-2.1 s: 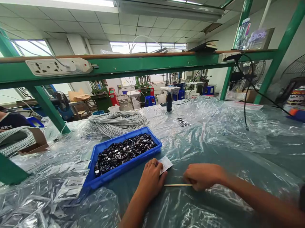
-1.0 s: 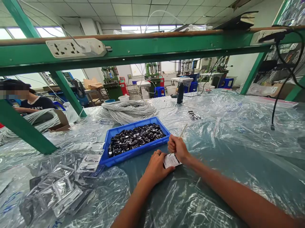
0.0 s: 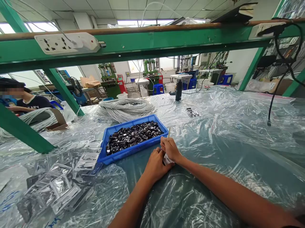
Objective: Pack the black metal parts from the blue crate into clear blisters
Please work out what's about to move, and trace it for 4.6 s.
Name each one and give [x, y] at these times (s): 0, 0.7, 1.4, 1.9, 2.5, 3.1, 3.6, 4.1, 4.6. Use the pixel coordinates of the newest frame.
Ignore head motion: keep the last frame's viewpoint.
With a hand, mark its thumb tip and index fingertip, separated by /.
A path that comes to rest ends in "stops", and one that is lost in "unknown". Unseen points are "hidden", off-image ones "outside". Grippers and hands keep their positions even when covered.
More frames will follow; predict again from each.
thin wooden stick: [168, 137] [171, 139] [174, 138] [169, 142] [176, 148] [184, 155] stops
clear blister strip with white cards: [167, 160] [168, 160] [168, 160] [171, 158] [164, 147] [130, 139] [120, 137] [121, 139] [122, 141]
left hand: [173, 163]/[168, 156] [174, 163]/[167, 158] [175, 166]/[168, 160] [173, 165]/[168, 158] [165, 153]/[161, 141] [131, 138]/[133, 136] [116, 136]/[117, 137] [125, 137]/[126, 136] [126, 139]/[126, 138]
right hand: [159, 137]/[166, 147] [162, 141]/[170, 148] [163, 136]/[169, 146] [161, 139]/[168, 150] [185, 140]/[189, 144] [132, 141]/[131, 132] [135, 137]/[129, 130] [127, 143]/[122, 134] [127, 143]/[125, 138]

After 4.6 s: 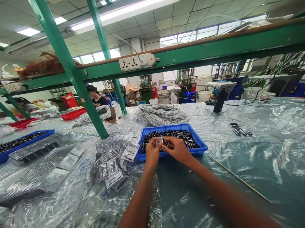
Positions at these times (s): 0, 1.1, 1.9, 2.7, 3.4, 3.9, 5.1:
thin wooden stick: [240, 179] [240, 179] [240, 179] [246, 163] [250, 150] [232, 160] [233, 166]
clear blister strip with white cards: [161, 142] [157, 142] hidden [120, 152] stops
clear blister strip with white cards: [243, 132] [243, 132] [243, 132] [238, 132] [224, 184] [222, 183] [220, 185]
left hand: [163, 141]/[161, 140] [163, 142]/[159, 139] [133, 136]/[121, 128] [205, 174]/[213, 167] [224, 190]/[221, 176] [227, 196]/[219, 183] [223, 196]/[216, 182]
right hand: [163, 146]/[160, 140] [163, 144]/[163, 141] [214, 157]/[212, 155] [236, 136]/[236, 139] [227, 143]/[236, 160] [215, 149]/[224, 167] [214, 156]/[225, 174]

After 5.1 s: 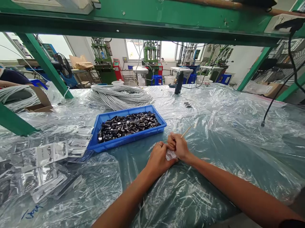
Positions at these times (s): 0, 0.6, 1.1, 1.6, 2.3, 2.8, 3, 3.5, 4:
clear blister strip with white cards: [171, 155] [170, 155] [169, 155] [166, 142] [119, 125] [112, 124] [109, 125] [110, 127] [105, 128]
left hand: [175, 160]/[171, 152] [173, 163]/[168, 151] [174, 162]/[169, 155] [165, 149]/[162, 135] [118, 124]/[119, 123] [107, 123]/[109, 124] [112, 122]/[112, 122] [112, 125]/[110, 126] [116, 125]/[115, 125]
right hand: [169, 132]/[176, 144] [174, 128]/[178, 142] [168, 133]/[174, 146] [176, 136]/[182, 138] [119, 129]/[116, 124] [122, 127]/[117, 120] [122, 129]/[113, 123] [124, 127]/[120, 126] [121, 130]/[111, 123]

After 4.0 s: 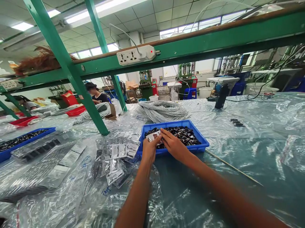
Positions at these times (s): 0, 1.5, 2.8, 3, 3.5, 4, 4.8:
thin wooden stick: [234, 167] [240, 166] [220, 160] [234, 158] [221, 149] [207, 151] [232, 153]
clear blister strip with white cards: hidden hidden [211, 171] [207, 174] [208, 174] [206, 174] [203, 171]
left hand: [161, 135]/[158, 134] [136, 132]/[125, 121] [218, 183]/[212, 161] [212, 181]/[205, 165] [214, 187]/[206, 168] [214, 185]/[201, 160] [208, 185]/[197, 167]
right hand: [163, 140]/[156, 132] [227, 162]/[224, 158] [219, 166]/[229, 178] [213, 150]/[223, 160] [204, 148]/[202, 155] [197, 151]/[195, 159] [221, 146]/[212, 146]

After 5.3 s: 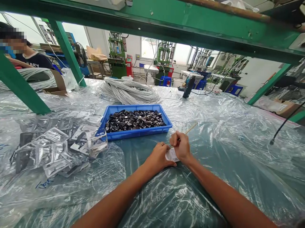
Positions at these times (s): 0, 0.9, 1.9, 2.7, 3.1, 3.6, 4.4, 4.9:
thin wooden stick: [186, 134] [183, 134] [179, 136] [191, 135] [184, 137] [190, 126] [189, 147] [189, 147]
clear blister strip with white cards: [172, 155] [170, 155] [170, 155] [171, 155] [171, 155] [172, 149] [137, 120] [128, 117]
left hand: [176, 167]/[171, 151] [174, 164]/[170, 151] [174, 165]/[171, 153] [172, 164]/[168, 153] [174, 164]/[169, 155] [172, 159]/[169, 145] [134, 120]/[134, 117] [121, 116]/[121, 115]
right hand: [175, 131]/[178, 145] [170, 133]/[174, 146] [169, 135]/[174, 147] [177, 131]/[181, 145] [172, 133]/[175, 145] [181, 130]/[183, 136] [134, 122]/[133, 115] [134, 121]/[132, 112]

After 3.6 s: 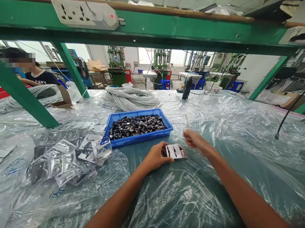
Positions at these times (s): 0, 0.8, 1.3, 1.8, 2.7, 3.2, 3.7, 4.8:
thin wooden stick: [188, 128] [184, 149] [184, 149] [184, 149] [184, 149] [184, 149] [184, 149] hidden
clear blister strip with white cards: [174, 151] [138, 126] [130, 124] [128, 127] [124, 127] [125, 129] [78, 127] outside
left hand: [175, 161]/[171, 148] [136, 126]/[135, 124] [123, 123]/[123, 123] [131, 124]/[130, 124] [126, 123]/[124, 122] [132, 129]/[128, 125] [78, 129]/[75, 122] outside
right hand: [182, 132]/[185, 138] [136, 129]/[134, 122] [136, 127]/[133, 119] [135, 132]/[127, 124] [133, 130]/[128, 122] [133, 131]/[131, 129] [140, 126]/[137, 122] outside

